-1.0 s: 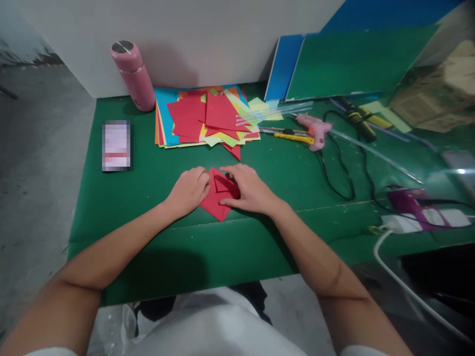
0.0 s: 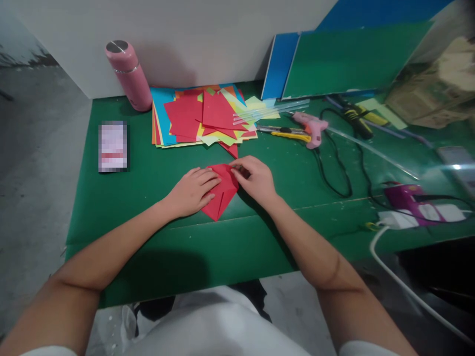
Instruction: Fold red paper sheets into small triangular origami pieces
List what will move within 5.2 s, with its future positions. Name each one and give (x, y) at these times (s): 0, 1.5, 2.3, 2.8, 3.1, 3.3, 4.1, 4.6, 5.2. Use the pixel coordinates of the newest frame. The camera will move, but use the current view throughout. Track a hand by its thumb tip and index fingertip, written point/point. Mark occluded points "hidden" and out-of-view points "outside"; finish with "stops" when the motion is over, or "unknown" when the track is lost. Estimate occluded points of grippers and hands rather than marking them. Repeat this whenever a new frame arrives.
left hand: (215, 193)/(221, 182) (213, 194)/(220, 180) (213, 193)/(221, 180) (213, 193)/(220, 180) (213, 194)/(220, 181) (213, 194)/(220, 180) (214, 194)/(220, 179) (215, 194)/(219, 178) (207, 183)/(210, 176)
right hand: (233, 169)/(228, 168) (230, 177)/(225, 181) (230, 177)/(225, 181) (228, 173)/(215, 167) (229, 172)/(218, 171) (236, 170)/(227, 175) (226, 178)/(219, 161) (226, 179)/(215, 164) (224, 181)/(212, 171)

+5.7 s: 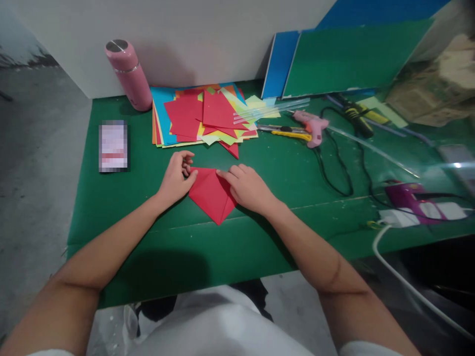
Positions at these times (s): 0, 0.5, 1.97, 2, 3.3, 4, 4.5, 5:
left hand: (192, 170)/(192, 156) (197, 175)/(196, 160) (202, 183)/(205, 183) (202, 183)/(205, 183) (201, 187)/(204, 186) (206, 178)/(210, 178) (202, 180)/(200, 182) (197, 181)/(190, 181)
right hand: (230, 182)/(217, 171) (227, 185)/(209, 178) (228, 184)/(210, 176) (228, 185)/(210, 176) (226, 182)/(214, 182) (224, 183)/(216, 185) stops

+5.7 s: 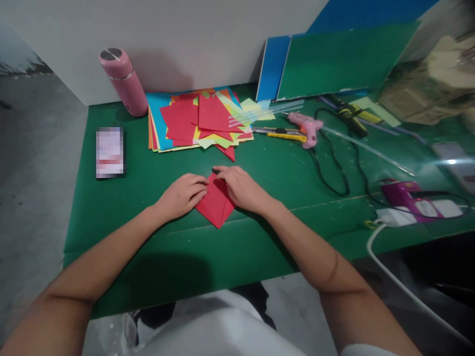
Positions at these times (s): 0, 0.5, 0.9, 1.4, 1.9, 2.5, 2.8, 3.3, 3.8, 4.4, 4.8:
folded red origami paper: (215, 201) (216, 201) (212, 188) (212, 177) (213, 191) (211, 191) (210, 191) (212, 191) (214, 192) (213, 186) (213, 184)
left hand: (206, 192)/(208, 194) (204, 190)/(208, 190) (204, 183)/(201, 181) (199, 183)/(189, 173) (190, 195)/(199, 198) (217, 214)/(206, 195) (212, 214)/(206, 195) (212, 219)/(206, 193) (211, 217)/(203, 195) (208, 204)/(204, 195) (206, 193)/(196, 194)
right hand: (225, 183)/(214, 181) (224, 184)/(219, 164) (225, 179)/(218, 174) (234, 176)/(228, 172) (235, 191)/(227, 197) (216, 212)/(227, 204) (211, 213)/(224, 204) (215, 209)/(225, 198) (226, 203)/(224, 190) (228, 195)/(217, 190) (227, 191)/(228, 193)

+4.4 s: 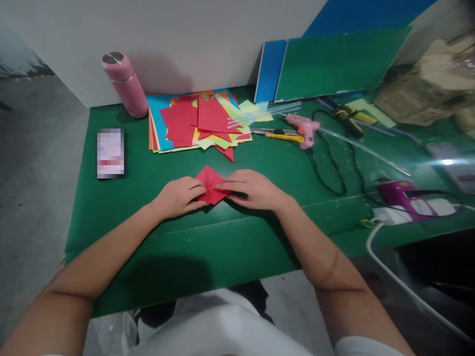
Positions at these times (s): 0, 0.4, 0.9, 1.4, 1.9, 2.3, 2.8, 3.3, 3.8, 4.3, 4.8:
folded red origami paper: (212, 186) (212, 183) (212, 183) (208, 182) (207, 185) (213, 185) (218, 195) (217, 195) (217, 191) (212, 202) (224, 177)
left hand: (208, 203)/(203, 195) (205, 192)/(196, 193) (203, 186)/(193, 183) (207, 190)/(198, 178) (204, 183)/(196, 173) (209, 185)/(197, 177) (215, 191)/(207, 186) (214, 190)/(203, 191) (209, 182)/(201, 182) (211, 185)/(208, 184) (205, 180)/(196, 172)
right hand: (227, 194)/(216, 190) (227, 191)/(227, 193) (225, 187)/(233, 190) (226, 183)/(230, 186) (224, 183)/(225, 182) (226, 177)/(225, 169) (227, 174)/(230, 178) (232, 172)/(231, 173) (236, 167)/(240, 173) (220, 193)/(219, 195) (229, 170)/(232, 176)

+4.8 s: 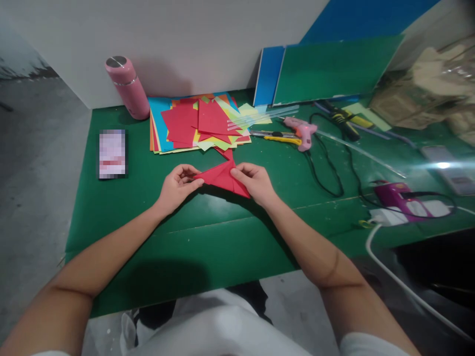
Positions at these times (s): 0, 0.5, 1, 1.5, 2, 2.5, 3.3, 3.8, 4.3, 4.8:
folded red origami paper: (224, 178) (223, 179) (215, 184) (211, 185) (212, 183) (212, 184) (215, 185) (215, 186) (213, 189) (211, 188)
left hand: (205, 181)/(196, 173) (204, 179)/(194, 172) (208, 188)/(200, 182) (206, 190)/(203, 191) (211, 191)/(205, 194) (211, 193)/(205, 194) (200, 190)/(201, 192) (203, 190)/(202, 188) (204, 186)/(205, 181) (203, 185)/(205, 187)
right hand: (229, 171)/(232, 177) (227, 172)/(230, 178) (219, 180)/(220, 173) (215, 187)/(218, 187) (210, 193)/(218, 192) (213, 193)/(223, 193) (227, 192)/(231, 194) (226, 188)/(227, 183) (221, 185)/(221, 184) (219, 185)/(215, 188)

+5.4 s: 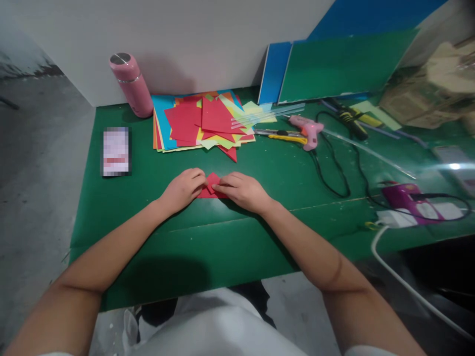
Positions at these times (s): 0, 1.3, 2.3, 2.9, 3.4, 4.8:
folded red origami paper: (212, 187) (213, 185) (212, 185) (214, 186) (215, 186) (234, 154)
left hand: (204, 184)/(205, 189) (207, 194)/(209, 195) (207, 194)/(210, 198) (200, 192)/(211, 195) (231, 160)/(241, 165) (214, 133)/(222, 128)
right hand: (220, 189)/(211, 189) (219, 193)/(214, 193) (222, 189)/(203, 184) (227, 193)/(221, 187) (224, 194)/(228, 187) (241, 160)/(236, 156)

